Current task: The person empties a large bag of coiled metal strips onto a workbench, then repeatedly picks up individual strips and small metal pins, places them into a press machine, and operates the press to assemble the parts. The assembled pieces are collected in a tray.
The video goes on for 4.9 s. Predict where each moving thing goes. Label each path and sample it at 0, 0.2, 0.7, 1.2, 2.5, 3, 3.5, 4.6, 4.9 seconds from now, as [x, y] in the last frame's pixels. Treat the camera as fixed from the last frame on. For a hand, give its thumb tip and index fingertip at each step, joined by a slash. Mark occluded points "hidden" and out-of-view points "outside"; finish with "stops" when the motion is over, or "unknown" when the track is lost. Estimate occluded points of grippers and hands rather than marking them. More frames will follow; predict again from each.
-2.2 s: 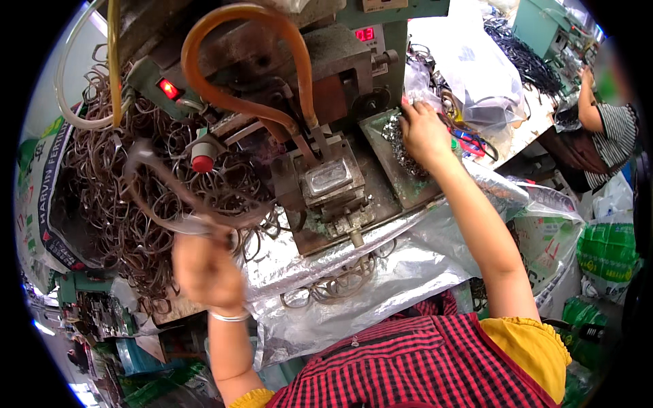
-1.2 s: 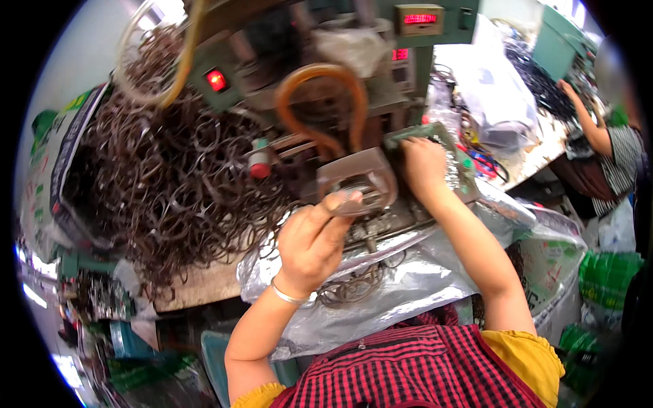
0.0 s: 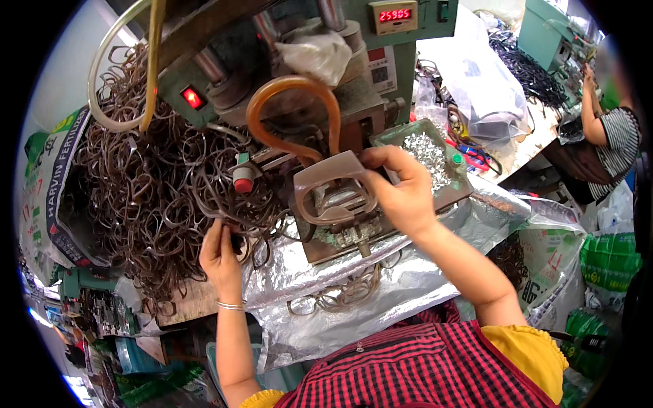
brown plastic eyeglass frame: [227, 207] [196, 207] [244, 200] [310, 201] [363, 198] [368, 177] [353, 294] hidden hidden
brown plastic eyeglass frame: hidden hidden hidden hidden hidden hidden hidden [313, 190] [317, 206]
left hand: [224, 235]/[221, 221] [212, 235]/[201, 222] [275, 228]/[278, 216] [322, 220]/[330, 222] [163, 189]/[161, 180] [176, 176]/[167, 152] [204, 299]/[196, 298] [324, 217]/[336, 214] [323, 218]/[337, 216]
right hand: [369, 177]/[369, 163] [360, 176]/[363, 154] [377, 189]/[370, 163] [423, 159]/[429, 152] [457, 197]/[454, 189] [355, 176]/[360, 147] [377, 178]/[370, 146] [425, 163]/[427, 159] [429, 150]/[431, 146]

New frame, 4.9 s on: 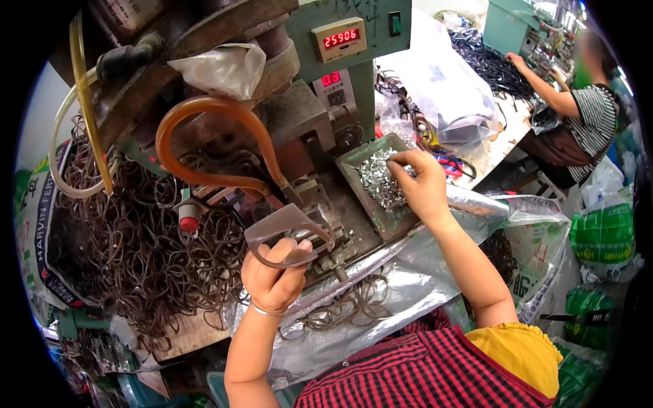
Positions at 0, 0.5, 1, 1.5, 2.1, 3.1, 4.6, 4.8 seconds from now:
brown plastic eyeglass frame: [288, 236] [344, 196] [351, 199] [351, 199] [351, 199] hidden hidden hidden
brown plastic eyeglass frame: hidden hidden hidden [148, 223] [160, 228] [280, 224] [331, 213] [331, 213]
left hand: [292, 250]/[304, 247] [283, 275]/[289, 269] [168, 291]/[168, 282] [150, 244]/[147, 233] [149, 238]/[145, 226] [293, 249]/[305, 248] [168, 178]/[162, 179] [106, 139]/[105, 144]
right hand: [395, 165]/[398, 161] [384, 167]/[378, 161] [382, 165]/[381, 157] [429, 192]/[426, 184] [315, 205]/[317, 174] [384, 178]/[388, 170] [444, 203]/[443, 198] [400, 204]/[396, 192]

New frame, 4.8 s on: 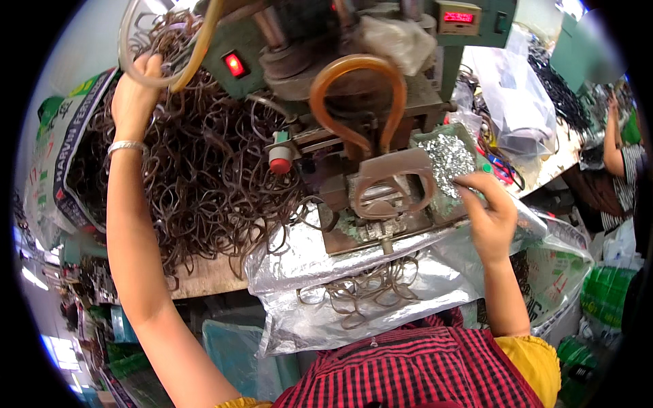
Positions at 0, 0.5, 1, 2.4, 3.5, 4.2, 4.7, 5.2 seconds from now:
brown plastic eyeglass frame: hidden [218, 177] [304, 167] [400, 179] hidden hidden hidden hidden
brown plastic eyeglass frame: hidden hidden hidden hidden [249, 160] [381, 180] [380, 186] [380, 186]
left hand: [158, 64]/[155, 70] [204, 184]/[210, 178] [324, 212]/[332, 210] [217, 190]/[211, 187] [268, 200]/[256, 185] [359, 218]/[370, 216] [221, 158]/[217, 151] [210, 178]/[211, 170]
right hand: [462, 191]/[461, 179] [385, 171]/[394, 140] [434, 172]/[435, 155] [461, 169]/[462, 168] [395, 196]/[393, 153] [458, 157]/[458, 151] [456, 160]/[456, 152] [485, 204]/[485, 195]

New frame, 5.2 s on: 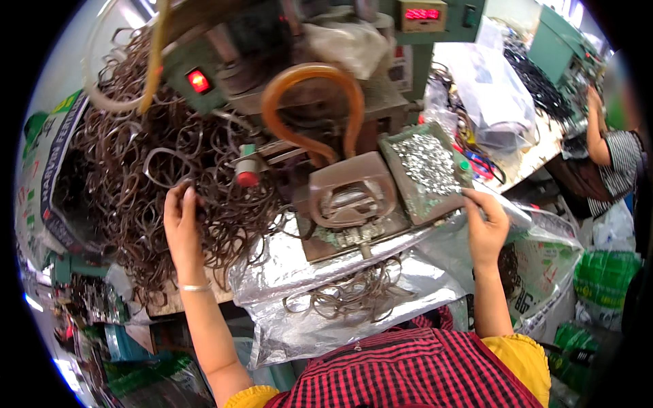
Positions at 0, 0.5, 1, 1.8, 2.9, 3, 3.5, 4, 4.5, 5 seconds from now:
brown plastic eyeglass frame: [179, 171] [213, 194] [289, 172] [350, 192] [350, 192] [350, 192] [350, 192] hidden hidden hidden
brown plastic eyeglass frame: hidden hidden hidden hidden [190, 167] [189, 164] [199, 180] [306, 168] [319, 192] [367, 175]
left hand: [191, 189]/[192, 181] [226, 228]/[218, 216] [291, 217]/[299, 209] [314, 243]/[326, 230] [187, 205]/[185, 193] [177, 192]/[177, 180] [206, 215]/[192, 195] [308, 218]/[323, 206] [320, 216]/[336, 216] [309, 330]/[307, 311]
right hand: [466, 202]/[465, 193] [362, 176]/[368, 147] [392, 192]/[386, 157] [441, 162]/[441, 154] [458, 203]/[459, 193] [421, 195]/[422, 180] [360, 176]/[369, 144] [408, 176]/[411, 154] [442, 149]/[446, 146] [447, 162]/[449, 154]

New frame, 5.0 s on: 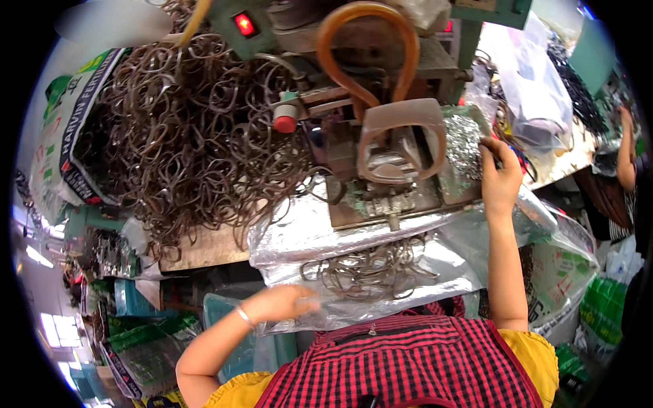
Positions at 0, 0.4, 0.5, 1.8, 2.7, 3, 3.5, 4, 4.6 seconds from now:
brown plastic eyeglass frame: hidden hidden hidden [228, 85] [368, 153] [434, 145] stops
brown plastic eyeglass frame: hidden hidden hidden hidden hidden hidden hidden [254, 188] [237, 91]
left hand: [322, 301]/[322, 282] [273, 239]/[266, 241] [261, 203]/[251, 215] [246, 135]/[229, 108] [368, 182]/[380, 173] [304, 244]/[309, 233] [239, 230]/[236, 225] [244, 200]/[247, 191] [252, 141]/[240, 119]
right hand: [484, 147]/[486, 139] [471, 145]/[472, 137] [469, 143]/[470, 136] [389, 150]/[399, 111] [440, 140]/[441, 130] [472, 142]/[469, 135] [465, 142]/[463, 134] [468, 174]/[468, 159] [388, 145]/[396, 111]

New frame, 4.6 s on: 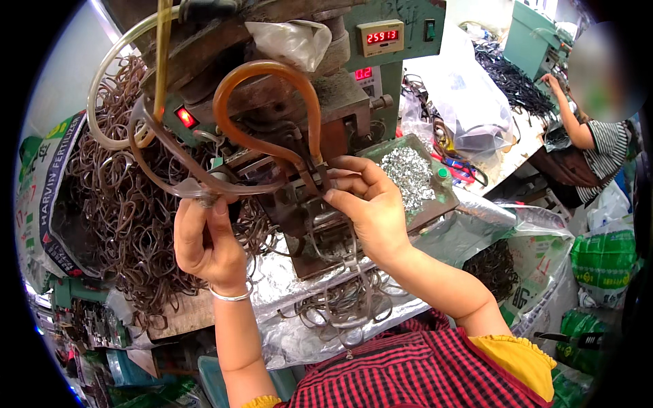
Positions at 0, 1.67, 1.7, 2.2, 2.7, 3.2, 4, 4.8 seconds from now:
brown plastic eyeglass frame: [194, 163] [385, 186] [385, 186] [385, 186] [385, 186] hidden hidden hidden
brown plastic eyeglass frame: hidden [220, 271] [224, 267] [221, 252] [231, 199] [319, 205] [328, 207] [328, 207]
left hand: [214, 214]/[201, 198] [212, 271]/[208, 269] [212, 269]/[208, 267] [213, 256]/[212, 250] [251, 233]/[249, 214] [312, 233]/[330, 224] [222, 237]/[220, 225] [208, 239]/[202, 225]
right hand: [332, 197]/[335, 164] [436, 187]/[435, 182] [440, 191]/[438, 185] [350, 191]/[350, 164] [348, 210]/[341, 171] [409, 171]/[412, 168] [405, 164]/[405, 155] [405, 206]/[402, 196]

